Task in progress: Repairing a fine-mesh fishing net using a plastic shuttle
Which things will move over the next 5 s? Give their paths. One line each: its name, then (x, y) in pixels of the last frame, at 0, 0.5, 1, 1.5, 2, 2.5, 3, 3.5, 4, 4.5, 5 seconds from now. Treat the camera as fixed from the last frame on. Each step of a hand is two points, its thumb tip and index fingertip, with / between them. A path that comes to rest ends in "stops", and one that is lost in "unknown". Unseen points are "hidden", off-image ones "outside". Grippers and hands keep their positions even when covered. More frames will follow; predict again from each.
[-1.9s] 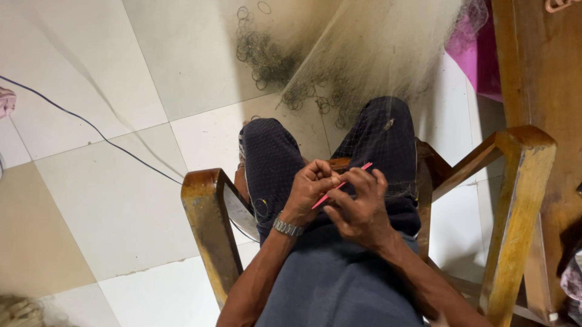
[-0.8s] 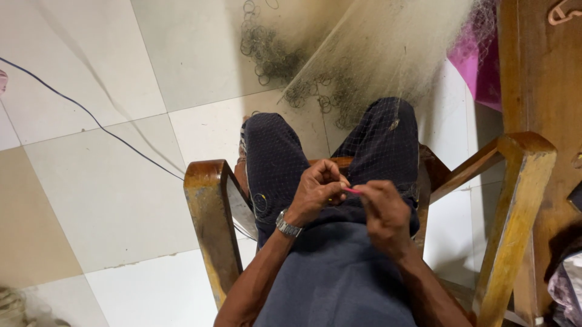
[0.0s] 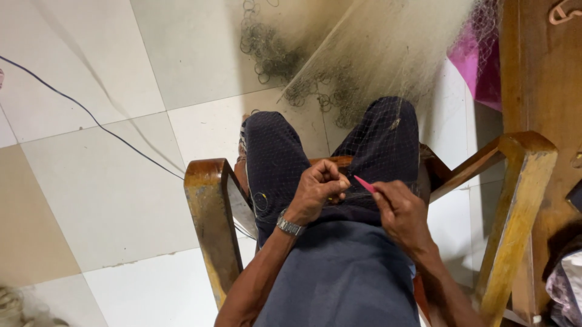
pink plastic netting shuttle: (371, 189) (369, 204) (374, 200) (364, 202) (363, 203) (366, 202) (366, 201) (366, 201) (361, 199) (355, 201) (363, 161)
fine-mesh fishing net: (382, 64) (387, 64) (391, 65) (393, 65) (392, 66) (394, 66) (394, 65) (394, 66) (394, 66) (390, 65) (387, 66)
right hand: (374, 192)/(372, 185) (372, 208)/(363, 202) (375, 198)/(372, 194) (365, 205)/(360, 203) (364, 206)/(358, 204) (368, 208)/(360, 202) (369, 208)/(362, 200) (372, 209)/(363, 200) (365, 212)/(366, 212) (350, 183)/(346, 177) (361, 163)/(356, 163)

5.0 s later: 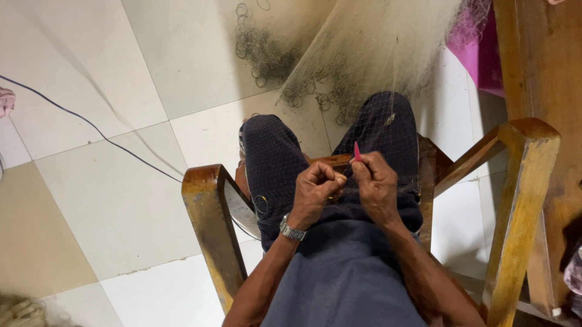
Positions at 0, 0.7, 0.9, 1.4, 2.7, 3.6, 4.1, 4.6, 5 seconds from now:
pink plastic netting shuttle: (357, 158) (447, 54) (429, 48) (365, 102) (360, 178) (349, 168) (339, 175) (345, 173) (353, 184)
fine-mesh fishing net: (377, 61) (368, 59) (362, 58) (359, 57) (386, 54) (385, 56) (388, 57) (398, 58) (392, 58)
left hand: (342, 180)/(333, 178) (338, 182)/(327, 180) (334, 180)/(321, 178) (327, 179)/(314, 175) (331, 167)/(325, 159) (338, 177)/(335, 164) (338, 178)/(330, 169) (342, 179)/(339, 176) (336, 168)/(337, 169)
right hand: (356, 160)/(351, 161) (460, 45)/(446, 45) (453, 19)/(437, 21) (366, 100)/(351, 102) (351, 176)/(351, 168) (338, 169)/(334, 158) (340, 174)/(337, 170) (342, 173)/(344, 167) (343, 180)/(346, 174)

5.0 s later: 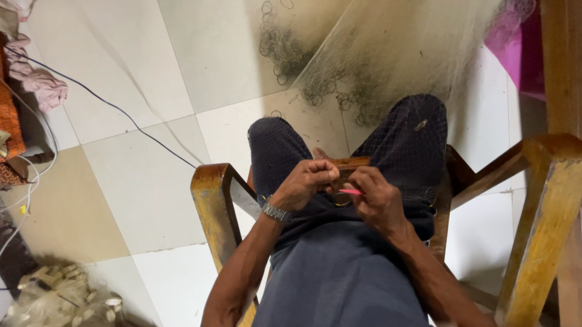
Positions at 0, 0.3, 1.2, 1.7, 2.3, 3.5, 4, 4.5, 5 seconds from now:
pink plastic netting shuttle: (355, 192) (353, 187) (353, 189) (414, 190) (395, 241) (459, 144) (444, 130) (444, 126) (442, 133)
left hand: (339, 174)/(340, 176) (337, 173)/(338, 176) (337, 176)/(336, 179) (333, 175)/(335, 175) (331, 187)/(330, 182) (337, 173)/(328, 182) stops
right hand: (345, 187)/(348, 181) (342, 181)/(345, 178) (344, 179)/(352, 185) (394, 193)/(386, 182) (390, 250)/(375, 238) (457, 151)/(442, 143) (445, 139)/(431, 129) (446, 135)/(432, 125) (442, 141)/(429, 127)

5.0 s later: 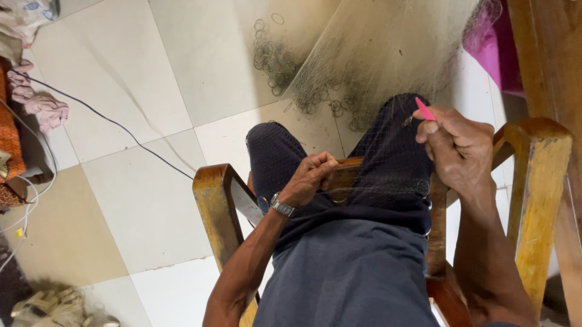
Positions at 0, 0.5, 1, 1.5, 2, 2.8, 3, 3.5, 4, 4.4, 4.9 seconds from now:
pink plastic netting shuttle: (427, 114) (200, 268) (243, 259) (359, 185) (338, 186) (251, 226) (211, 241) (346, 60) (433, 80) (421, 114) (287, 272)
fine-mesh fishing net: (393, 62) (393, 64) (388, 61) (386, 60) (389, 59) (390, 54) (392, 57) (409, 49) (405, 50) (396, 50) (396, 50)
left hand: (337, 162)/(329, 172) (335, 175)/(332, 177) (329, 181)/(327, 172) (335, 179)/(335, 172) (337, 180)/(340, 175) (332, 174)/(334, 167) (327, 172)/(332, 167) (327, 168)/(331, 161) (344, 161)/(356, 152) (318, 146)/(322, 137) (287, 194)/(289, 192)
right hand: (429, 121)/(416, 110) (227, 267)/(225, 269) (242, 262)/(231, 269) (375, 189)/(368, 184) (347, 186)/(345, 180) (250, 228)/(253, 228) (217, 246)/(209, 241) (354, 66)/(341, 64) (432, 88)/(420, 83) (419, 123)/(410, 115) (302, 263)/(295, 263)

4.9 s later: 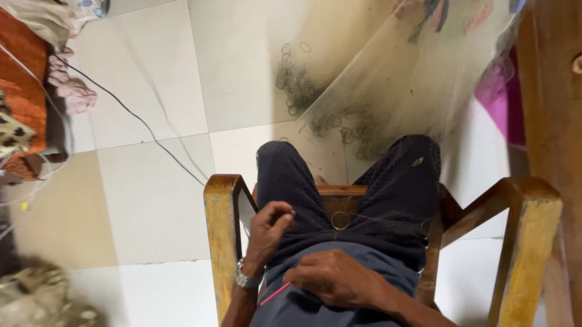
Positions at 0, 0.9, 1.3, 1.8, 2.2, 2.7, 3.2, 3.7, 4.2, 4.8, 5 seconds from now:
pink plastic netting shuttle: (280, 290) (238, 291) (232, 279) (205, 267) (213, 267) (209, 268) (348, 218) (347, 217) (311, 215) (234, 281) (281, 270)
fine-mesh fishing net: (405, 93) (399, 93) (400, 98) (386, 102) (389, 104) (388, 105) (387, 105) (390, 105) (394, 106) (387, 113) (385, 114)
left hand: (290, 214)/(292, 213) (336, 187)/(331, 200) (333, 209)/(339, 202) (332, 196)/(334, 209) (336, 198)/(336, 203) (330, 219)/(329, 206) (325, 208)/(335, 203) (325, 205)/(336, 203) (330, 208)/(337, 204) (328, 208)/(328, 202) (331, 205)/(328, 198)
right hand: (295, 283)/(289, 282) (252, 285)/(250, 282) (246, 273)/(242, 268) (222, 260)/(219, 259) (237, 262)/(227, 259) (225, 263)/(227, 263) (357, 225)/(352, 219) (356, 223)/(353, 217) (321, 214)/(319, 211) (258, 267)/(250, 270) (296, 273)/(297, 273)

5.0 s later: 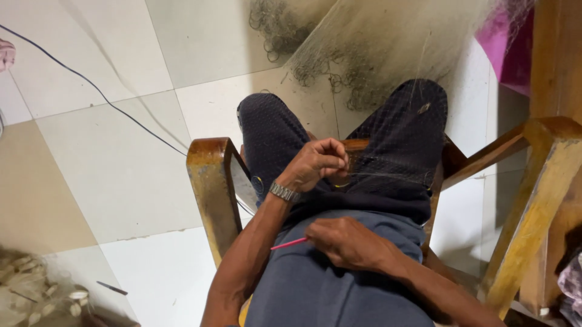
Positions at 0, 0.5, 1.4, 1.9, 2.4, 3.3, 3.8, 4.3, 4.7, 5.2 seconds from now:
pink plastic netting shuttle: (296, 242) (286, 268) (280, 260) (301, 261) (337, 218) (275, 279) (227, 256) (217, 245) (218, 253) (217, 244)
fine-mesh fishing net: (400, 53) (406, 63) (401, 66) (411, 64) (413, 61) (408, 67) (394, 67) (404, 65) (407, 58) (410, 58)
left hand: (345, 164)/(341, 156) (349, 173)/(347, 163) (345, 160)/(344, 153) (354, 157)/(351, 148) (351, 141)/(347, 135) (344, 162)/(345, 159) (337, 180)/(340, 167) (337, 181)/(337, 167) (336, 184)/(342, 167) (339, 181)/(340, 165)
right hand: (313, 242)/(314, 242) (300, 265)/(301, 266) (299, 257)/(303, 254) (312, 255)/(314, 256) (348, 217)/(347, 219) (298, 262)/(294, 266) (252, 246)/(257, 248) (248, 231)/(246, 237) (250, 239)/(246, 241) (252, 232)/(249, 231)

